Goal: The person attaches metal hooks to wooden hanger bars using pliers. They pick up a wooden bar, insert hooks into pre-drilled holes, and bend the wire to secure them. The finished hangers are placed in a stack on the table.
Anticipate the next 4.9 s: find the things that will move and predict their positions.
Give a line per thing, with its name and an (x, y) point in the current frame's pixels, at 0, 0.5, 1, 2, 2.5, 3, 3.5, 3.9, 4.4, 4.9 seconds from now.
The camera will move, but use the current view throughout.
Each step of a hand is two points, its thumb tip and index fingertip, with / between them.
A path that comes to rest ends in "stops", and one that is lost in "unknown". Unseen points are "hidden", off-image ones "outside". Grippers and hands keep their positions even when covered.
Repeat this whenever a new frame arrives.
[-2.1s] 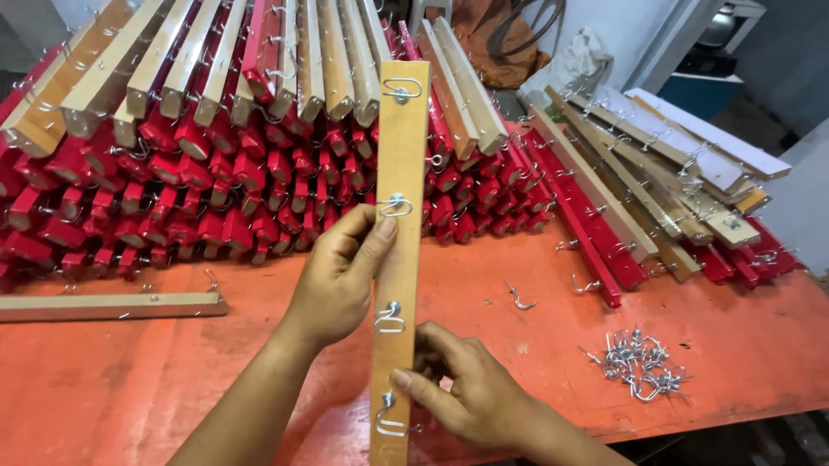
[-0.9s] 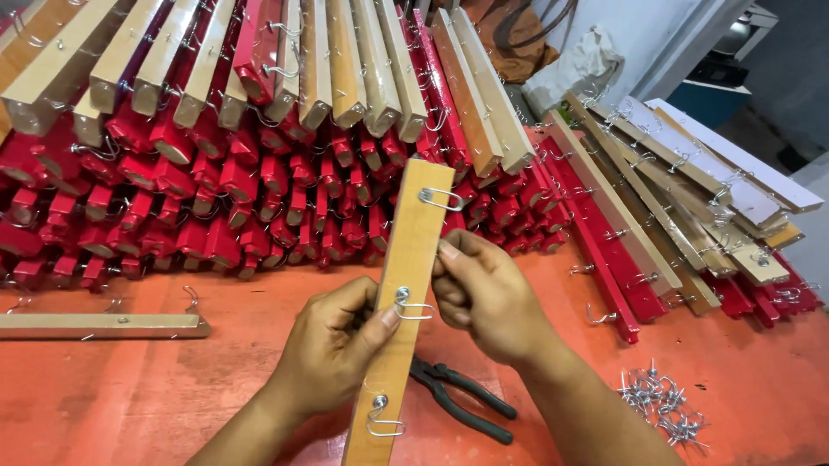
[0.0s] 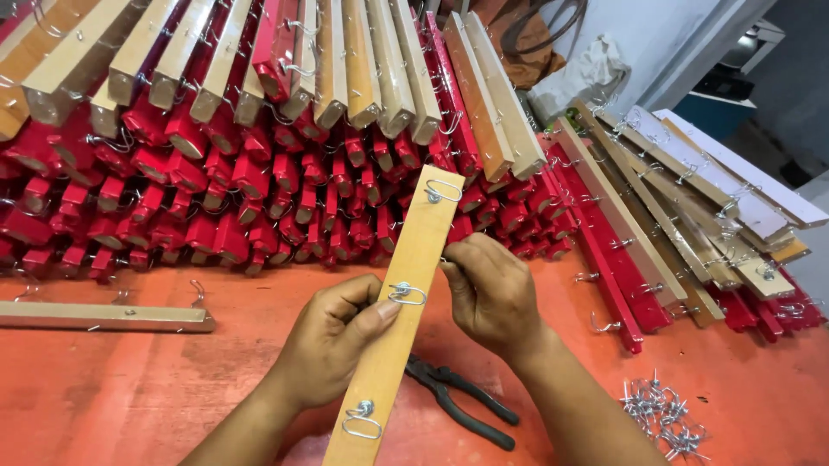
left hand: (395, 304)/(379, 330) (391, 301)/(386, 324) (396, 298)/(389, 319) (398, 302)/(394, 322) (395, 299)/(383, 328) (395, 298)/(373, 323) (395, 301)/(381, 331) stops
right hand: (444, 265)/(448, 259) (441, 260)/(438, 250) (438, 259)/(439, 254) (440, 248)/(440, 277) (450, 259)/(451, 259) (446, 247)/(442, 262) (449, 265)/(450, 272) (448, 250)/(450, 280) (453, 264)/(455, 253) (438, 251)/(437, 264)

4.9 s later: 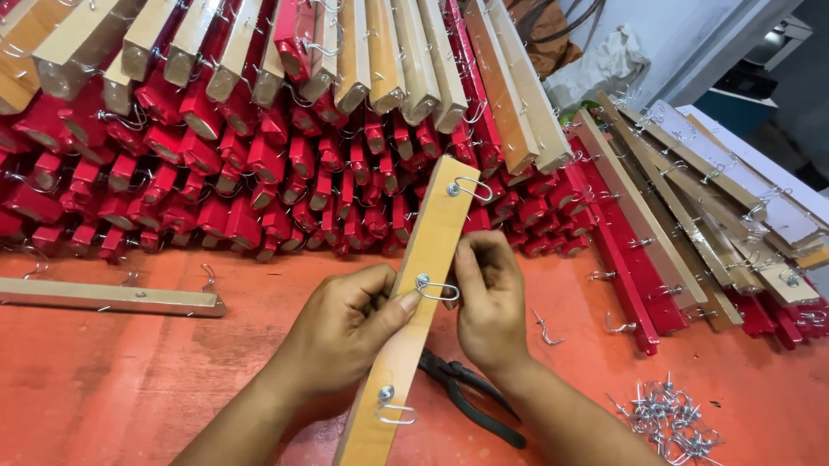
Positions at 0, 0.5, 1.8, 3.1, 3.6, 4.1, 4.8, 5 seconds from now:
yellow wooden hanger bar with metal hooks: (404, 337) (396, 339) (406, 332) (412, 191) (365, 169) (358, 163) (351, 162) (351, 158)
left hand: (419, 297)/(394, 325) (409, 294)/(405, 318) (414, 295)/(415, 308) (400, 152)/(400, 172) (326, 132)/(349, 130) (316, 127)/(336, 126) (314, 116)/(336, 136) (319, 116)/(327, 148)
right hand: (460, 245)/(458, 259) (469, 253)/(466, 243) (469, 236)/(463, 250) (411, 276)/(404, 266) (400, 287)/(407, 303) (396, 304)/(398, 310) (388, 324)/(391, 312) (389, 319)/(396, 332)

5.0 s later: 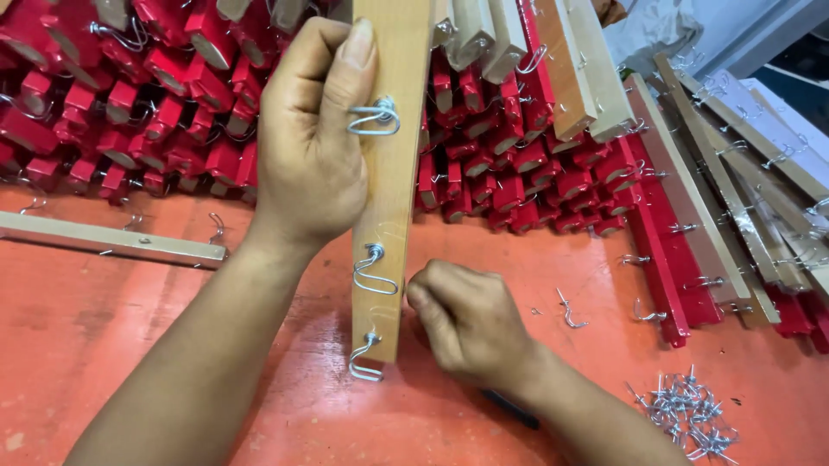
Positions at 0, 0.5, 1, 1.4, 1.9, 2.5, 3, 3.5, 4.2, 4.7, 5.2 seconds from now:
yellow wooden hanger bar with metal hooks: (391, 101) (388, 97) (397, 103) (390, 93) (381, 82) (404, 92) (382, 83) (389, 166) (395, 95) (374, 78) (377, 88)
left hand: (362, 38)/(366, 84) (352, 34)/(363, 80) (371, 45)/(371, 87) (360, 41)/(362, 92) (347, 33)/(344, 85) (379, 52)/(383, 95) (356, 32)/(340, 76) (350, 44)/(342, 100) (360, 42)/(362, 89) (330, 32)/(340, 56) (337, 34)/(349, 70)
right hand: (416, 292)/(420, 306) (424, 301)/(419, 286) (422, 278)/(422, 274) (423, 302)/(418, 293) (421, 303)/(417, 282) (413, 312)/(420, 328) (423, 280)/(416, 278) (439, 297)/(437, 280) (423, 279)/(441, 307) (430, 339)/(427, 318) (417, 274)/(425, 296)

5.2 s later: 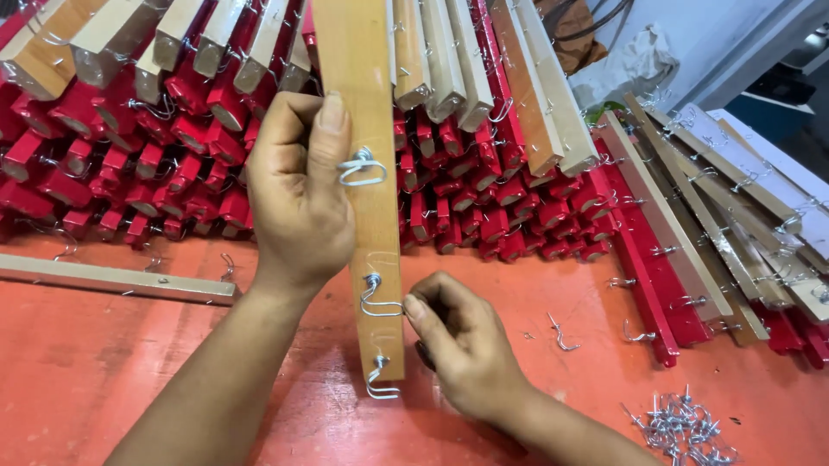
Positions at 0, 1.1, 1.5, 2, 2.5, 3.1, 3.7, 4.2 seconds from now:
yellow wooden hanger bar with metal hooks: (365, 145) (366, 147) (354, 142) (363, 148) (357, 141) (367, 125) (450, 158) (440, 197)
left hand: (330, 110)/(341, 134) (329, 107)/(336, 134) (310, 100)/(325, 139) (320, 115)/(335, 138) (317, 121)/(337, 147) (349, 141)/(356, 155) (441, 186)/(437, 186) (401, 149)/(410, 115)
right hand: (408, 301)/(417, 321) (426, 320)/(422, 310) (423, 323)/(424, 316) (434, 291)/(437, 312) (444, 304)/(452, 325) (426, 318)/(444, 326) (455, 312)/(450, 294) (481, 337)/(481, 333)

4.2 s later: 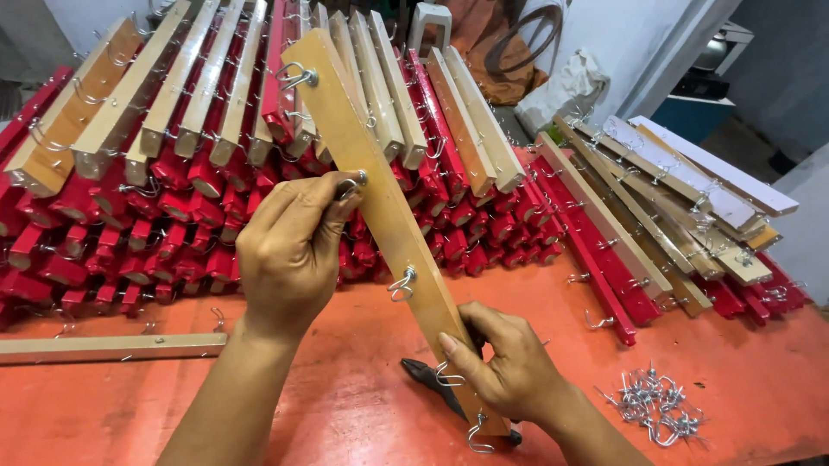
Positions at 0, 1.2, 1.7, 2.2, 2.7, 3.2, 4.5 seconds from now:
yellow wooden hanger bar with metal hooks: (389, 227) (398, 220) (407, 223) (400, 219) (443, 200) (465, 100) (466, 109)
left hand: (348, 194)/(350, 169) (398, 221)/(418, 223) (406, 229)/(426, 229) (405, 230)/(422, 232) (449, 243)/(441, 203) (476, 187)/(474, 149) (476, 183)/(461, 138)
right hand: (446, 339)/(448, 337) (440, 333)/(437, 316) (445, 336)/(439, 322) (443, 347)/(438, 312) (479, 289)/(472, 270) (480, 110)/(489, 117) (460, 106)/(477, 111)

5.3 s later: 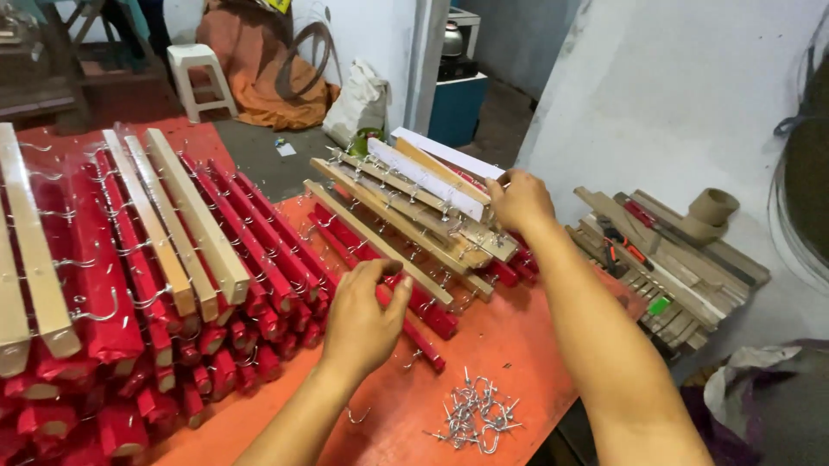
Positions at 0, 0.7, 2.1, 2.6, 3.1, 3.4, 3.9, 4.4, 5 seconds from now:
brown wooden hanger bar with white back: (451, 155) (456, 157) (466, 114) (374, 188) (185, 399) outside outside (257, 465) (163, 458)
left hand: (408, 283)/(402, 269) (443, 300)/(429, 265) (426, 307)/(420, 286) (332, 240)/(340, 220) (196, 415)/(208, 368) outside outside outside outside
right hand: (489, 182)/(500, 187) (510, 175)/(528, 182) (527, 146)/(535, 132) (521, 280)/(536, 266) outside outside (274, 411)/(241, 418) (272, 357)/(291, 362) (186, 418)/(174, 399)

